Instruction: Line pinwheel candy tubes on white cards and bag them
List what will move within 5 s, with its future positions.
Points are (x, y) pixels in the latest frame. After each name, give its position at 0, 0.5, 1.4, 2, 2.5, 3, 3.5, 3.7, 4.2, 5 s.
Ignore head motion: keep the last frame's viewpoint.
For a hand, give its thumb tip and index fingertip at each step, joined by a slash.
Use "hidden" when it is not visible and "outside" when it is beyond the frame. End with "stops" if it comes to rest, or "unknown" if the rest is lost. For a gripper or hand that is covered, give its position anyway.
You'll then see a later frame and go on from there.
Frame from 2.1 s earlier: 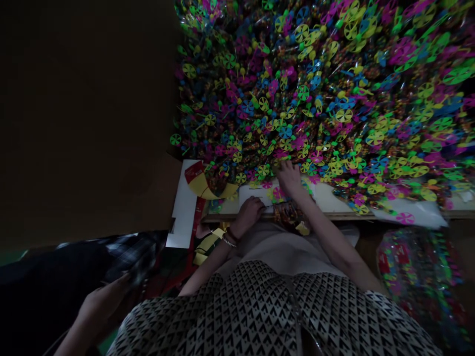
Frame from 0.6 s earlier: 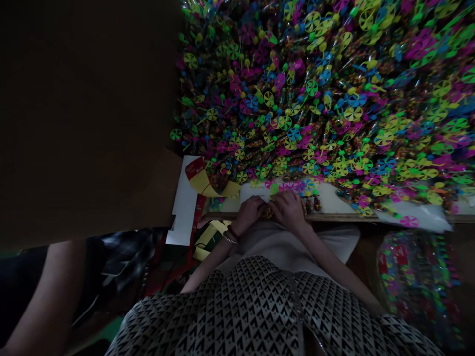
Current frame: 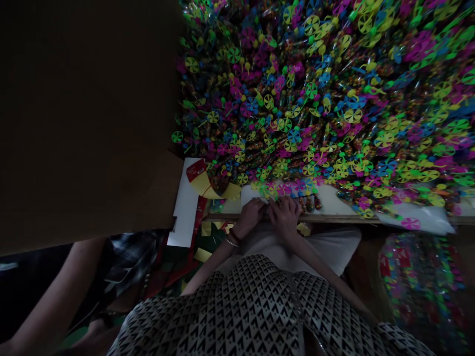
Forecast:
row of pinwheel candy tubes: (297, 197) (289, 207) (296, 198) (292, 200) (284, 209) (284, 209) (287, 200) (288, 199) (295, 198) (294, 199)
left hand: (265, 208)/(267, 208) (261, 209)/(262, 209) (261, 208)/(263, 208) (260, 208)/(263, 208) (258, 208)/(257, 209) stops
right hand: (272, 209)/(268, 200) (281, 172)/(272, 166) (266, 204)/(265, 202) (267, 199)/(267, 197) (271, 166)/(266, 164) (261, 201)/(264, 192) (259, 207)/(255, 196) (259, 208)/(256, 195) (259, 209)/(256, 197) (260, 212)/(259, 209)

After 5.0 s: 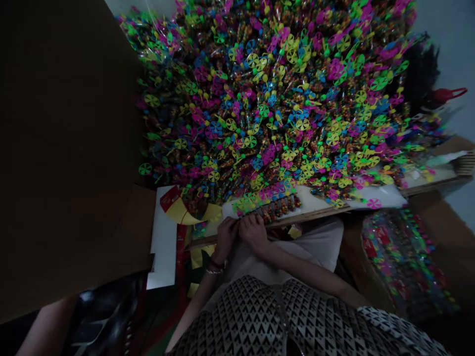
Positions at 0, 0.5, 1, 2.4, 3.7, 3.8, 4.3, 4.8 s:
left hand: (239, 222)/(241, 225) (239, 223)/(240, 223) (240, 223)/(240, 224) (234, 226)/(238, 226) (233, 225)/(236, 225) (233, 224)/(236, 225) (247, 225)/(249, 228) (250, 224)/(252, 228)
right hand: (243, 226)/(242, 224) (297, 195)/(295, 194) (323, 172)/(340, 162) (229, 218)/(229, 203) (250, 247)/(249, 241) (247, 243)/(245, 239) (249, 237)/(248, 242) (253, 238)/(253, 240)

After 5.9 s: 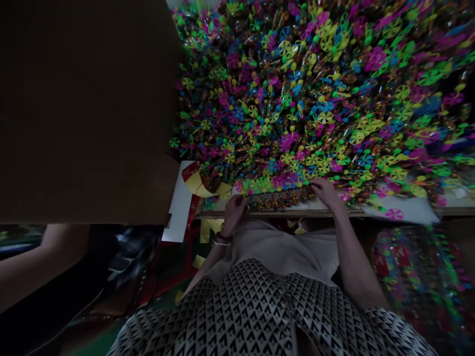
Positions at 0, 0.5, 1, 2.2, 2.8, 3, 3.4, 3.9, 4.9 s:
row of pinwheel candy tubes: (278, 195) (341, 193) (296, 192) stops
green pinwheel candy tube: hidden hidden hidden (333, 155) (320, 178) (324, 185) (313, 192) (310, 190) hidden
left hand: (247, 198)/(245, 198) (281, 209)/(282, 205) (235, 195)/(237, 193) (324, 150)/(322, 145) (318, 177)/(316, 177) (314, 164)/(308, 173) (308, 192)/(309, 192) (307, 190)/(310, 192) (353, 218)/(358, 212)
right hand: (311, 186)/(305, 185) (397, 180)/(391, 176) (252, 197)/(247, 199) (337, 157)/(337, 152) (328, 181)/(321, 173) (332, 191)/(328, 186) (321, 198)/(319, 189) (315, 202)/(312, 191) (365, 204)/(369, 213)

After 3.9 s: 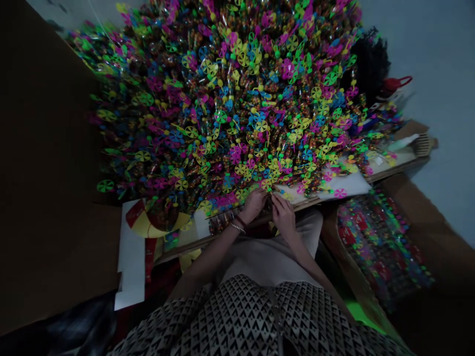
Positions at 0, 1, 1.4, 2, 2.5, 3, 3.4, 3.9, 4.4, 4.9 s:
pink pinwheel candy tube: hidden (312, 203) (280, 211) (263, 198) hidden hidden hidden hidden hidden hidden
left hand: (268, 196)/(271, 197) (306, 214)/(308, 207) (282, 204)/(280, 206) (255, 199)/(258, 203) (256, 201)/(258, 203) (255, 201)/(257, 203) (253, 201)/(258, 202) (254, 202)/(256, 202) (249, 204)/(251, 204) (245, 204)/(250, 207)
right hand: (275, 207)/(270, 197) (309, 200)/(315, 207) (281, 217)/(282, 207) (264, 208)/(265, 196) (314, 189)/(313, 177) (280, 197)/(279, 189) (261, 214)/(255, 199) (314, 190)/(311, 184) (288, 196)/(288, 186) (251, 204)/(251, 194)

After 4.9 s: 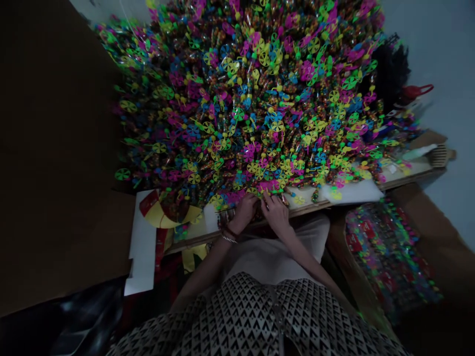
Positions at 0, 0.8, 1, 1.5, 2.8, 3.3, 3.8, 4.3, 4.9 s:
second row of pinwheel candy tubes: (270, 194) (273, 195) (269, 196) (267, 202) (264, 205) (263, 198) (266, 197) (268, 197) (265, 202)
left hand: (256, 202)/(260, 205) (256, 202)/(261, 204) (256, 202)/(260, 202) (247, 199)/(252, 196) (248, 206)/(252, 204) (248, 205)/(252, 204) (247, 205)/(251, 206) (247, 204)/(251, 208) (246, 207)/(248, 204)
right hand: (262, 202)/(263, 192) (261, 212)/(262, 197) (270, 200)/(269, 192) (302, 159)/(302, 158) (241, 166)/(238, 163) (257, 207)/(258, 198) (255, 212)/(255, 200) (259, 212)/(255, 199) (291, 193)/(291, 184)

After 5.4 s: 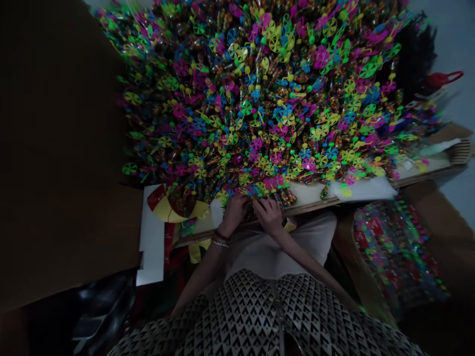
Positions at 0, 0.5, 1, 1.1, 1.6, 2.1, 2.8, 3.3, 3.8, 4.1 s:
second row of pinwheel candy tubes: (272, 194) (273, 196) (273, 195) (274, 193) (273, 195) (270, 199) (269, 192) (272, 200) (266, 203) (261, 211)
blue pinwheel candy tube: hidden hidden hidden hidden hidden hidden hidden (339, 150) (356, 151) (245, 199)
left hand: (249, 202)/(252, 202) (248, 201)/(252, 203) (250, 200)/(252, 201) (250, 200)/(253, 202) (249, 202)/(253, 202) (249, 204)/(252, 202) (265, 217)/(268, 206) (247, 202)/(245, 199) (240, 214)/(235, 205) (235, 208)/(227, 203)
right hand: (256, 208)/(251, 201) (258, 215)/(254, 203) (258, 216)/(255, 203) (259, 215)/(255, 202) (266, 216)/(262, 204) (341, 178)/(349, 171) (273, 210)/(267, 209) (334, 150)/(338, 150) (346, 151)/(345, 149) (247, 203)/(247, 203)

